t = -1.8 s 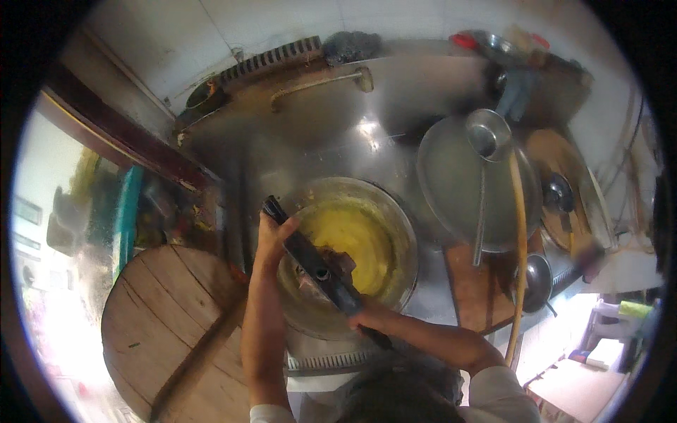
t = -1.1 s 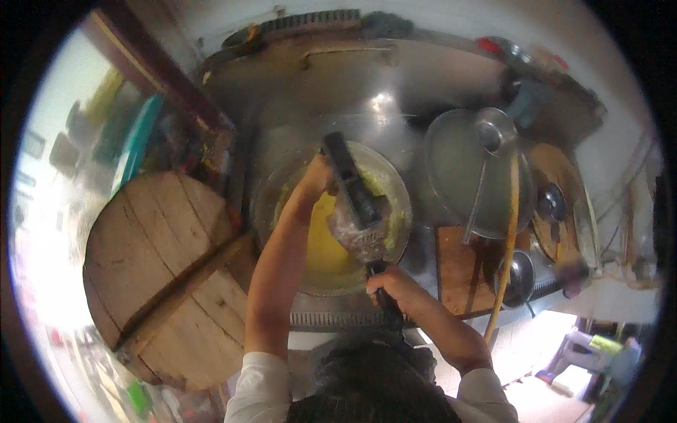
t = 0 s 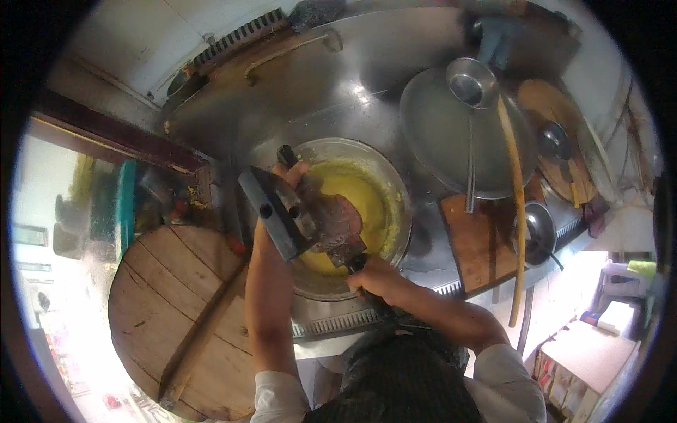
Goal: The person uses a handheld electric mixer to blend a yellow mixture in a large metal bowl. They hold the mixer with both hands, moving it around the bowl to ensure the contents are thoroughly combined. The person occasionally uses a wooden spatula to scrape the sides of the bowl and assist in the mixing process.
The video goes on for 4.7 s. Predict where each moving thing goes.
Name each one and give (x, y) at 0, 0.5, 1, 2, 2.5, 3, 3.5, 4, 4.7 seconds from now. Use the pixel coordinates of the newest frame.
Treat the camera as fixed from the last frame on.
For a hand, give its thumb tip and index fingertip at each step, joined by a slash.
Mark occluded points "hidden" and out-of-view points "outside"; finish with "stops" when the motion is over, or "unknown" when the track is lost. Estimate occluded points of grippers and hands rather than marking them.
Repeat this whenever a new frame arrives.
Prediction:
red and black electric mixer: (317, 220) (324, 225) (318, 217) (301, 225) (319, 220) (299, 236) (334, 225) (306, 237) (333, 225)
left hand: (301, 167)/(298, 169) (297, 173)/(291, 166) (314, 158)/(312, 157) (286, 167)/(280, 167) (302, 180)/(300, 178) (277, 174)/(269, 170) (309, 174)/(310, 177) (280, 177)/(271, 173) (303, 174)/(301, 175)
right hand: (352, 285)/(357, 284) (345, 291)/(347, 290) (347, 275)/(352, 276) (341, 277)/(348, 277) (346, 293)/(353, 298) (336, 279)/(340, 278) (355, 300)/(360, 302) (344, 278)/(349, 275) (355, 293)/(361, 296)

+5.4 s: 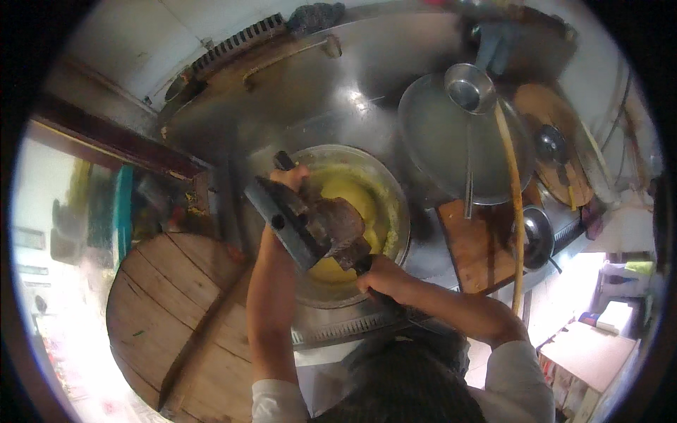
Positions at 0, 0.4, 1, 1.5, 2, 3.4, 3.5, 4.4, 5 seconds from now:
red and black electric mixer: (320, 225) (345, 227) (322, 224) (332, 233) (312, 248) (354, 283) (357, 281) (329, 277) (318, 206)
left hand: (297, 176)/(293, 174) (317, 178)/(313, 173) (305, 166)/(301, 169) (311, 190)/(313, 184) (267, 206)/(267, 212) (273, 290)/(273, 298) (272, 289)/(272, 298) (254, 292)/(256, 302) (264, 225)/(268, 233)
right hand: (357, 287)/(363, 286) (368, 297)/(368, 294) (353, 279)/(357, 278) (360, 305)/(362, 304) (355, 273)/(365, 266) (404, 269)/(405, 255) (402, 268)/(402, 254) (376, 254)/(371, 242) (374, 191)/(375, 182)

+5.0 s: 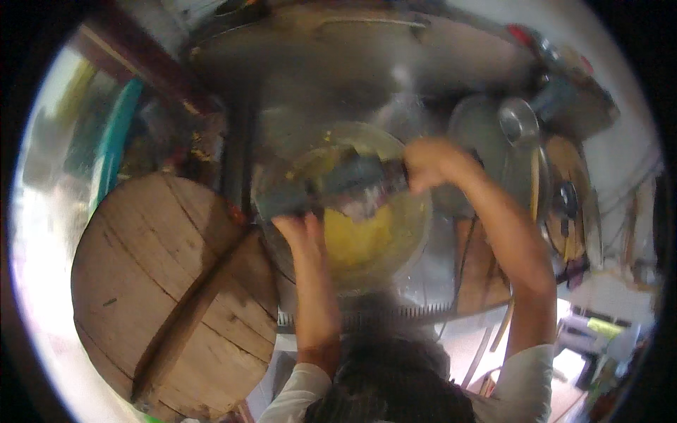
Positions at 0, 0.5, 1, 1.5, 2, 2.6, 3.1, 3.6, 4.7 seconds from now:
red and black electric mixer: (352, 187) (388, 183) (355, 229) (355, 178) (388, 232) (352, 184) (370, 220) (357, 207) (344, 228)
left hand: (279, 193)/(281, 203) (313, 152)/(314, 158) (283, 183)/(274, 186) (285, 175)/(285, 181) (333, 177)/(326, 185) (288, 170)/(292, 176) (313, 173)/(308, 177) (288, 168)/(291, 166) (330, 145)/(329, 154)
right hand: (417, 189)/(419, 180) (422, 226)/(427, 217) (401, 243)/(403, 235) (421, 200)/(428, 197) (413, 262)/(415, 252) (424, 211)/(428, 205) (404, 253)/(412, 248) (423, 225)/(423, 217) (368, 288)/(371, 286)

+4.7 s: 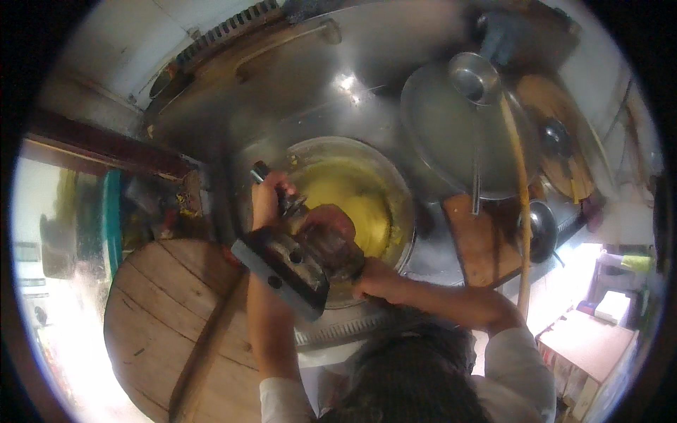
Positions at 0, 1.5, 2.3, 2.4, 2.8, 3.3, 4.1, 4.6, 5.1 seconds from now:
red and black electric mixer: (314, 245) (324, 244) (329, 245) (327, 244) (306, 256) (309, 249) (319, 258) (311, 241) (330, 242)
left hand: (280, 175)/(282, 183) (291, 186)/(290, 191) (309, 175)/(304, 176) (316, 175)/(309, 175) (284, 203)/(277, 201) (270, 194)/(260, 188) (277, 198)/(264, 195) (279, 181)/(274, 180) (306, 192)/(301, 190)
right hand: (356, 294)/(359, 291) (364, 314)/(370, 314) (366, 305)/(372, 306) (364, 311)/(370, 312) (352, 310)/(356, 309) (356, 286)/(363, 287) (362, 303)/(368, 302) (361, 287)/(368, 287) (365, 312)/(371, 313)

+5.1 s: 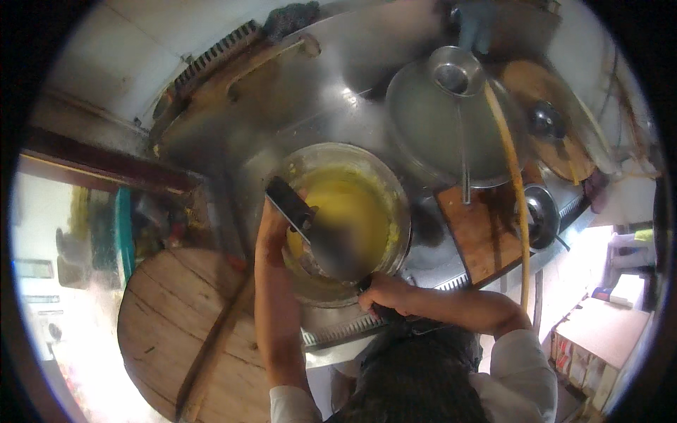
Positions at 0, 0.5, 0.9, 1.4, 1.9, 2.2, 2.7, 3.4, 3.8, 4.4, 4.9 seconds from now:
red and black electric mixer: (325, 241) (294, 247) (328, 245) (311, 261) (326, 241) (331, 242) (312, 240) (325, 241) (305, 254) (334, 243) (306, 250)
left hand: (300, 197)/(297, 195) (269, 189)/(262, 182) (315, 190)/(309, 183) (273, 203)/(261, 198) (308, 181)/(304, 177) (302, 197)/(300, 194) (278, 182)/(269, 177) (305, 193)/(300, 188) (268, 201)/(259, 197) (315, 191)/(312, 190) (265, 196)/(258, 193)
right hand: (362, 307)/(368, 308) (333, 287)/(333, 282) (360, 312)/(357, 305) (341, 294)/(348, 294) (363, 298)/(367, 297) (359, 307)/(360, 306) (347, 281)/(352, 281) (355, 310)/(358, 308) (342, 289)/(343, 282) (361, 312)/(365, 310) (344, 285)/(349, 284)

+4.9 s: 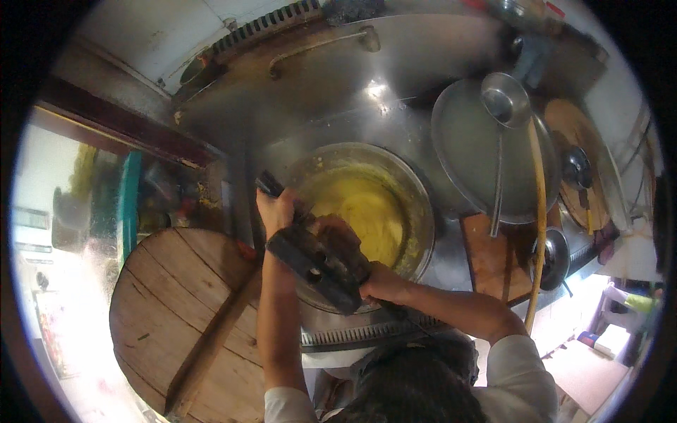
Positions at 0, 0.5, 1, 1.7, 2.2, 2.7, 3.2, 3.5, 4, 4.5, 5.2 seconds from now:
red and black electric mixer: (327, 254) (354, 243) (334, 268) (354, 252) (326, 258) (344, 248) (326, 270) (322, 248) (378, 219) (356, 218) (365, 184)
left hand: (291, 190)/(283, 184) (353, 181)/(349, 182) (299, 196)/(296, 192) (341, 191)/(338, 190) (296, 193)/(289, 186) (336, 180)/(333, 182) (305, 198)/(298, 195) (301, 177)/(295, 174) (373, 156)/(372, 159) (408, 267)/(403, 249) (513, 260)/(513, 247)
right hand: (360, 295)/(364, 295) (379, 314)/(383, 315) (362, 307)/(361, 302) (379, 326)/(381, 326) (356, 302)/(360, 301) (369, 311)/(375, 310) (361, 317)/(364, 316) (360, 296)/(363, 295) (385, 298)/(386, 297) (358, 284)/(363, 294) (366, 263)/(366, 271)

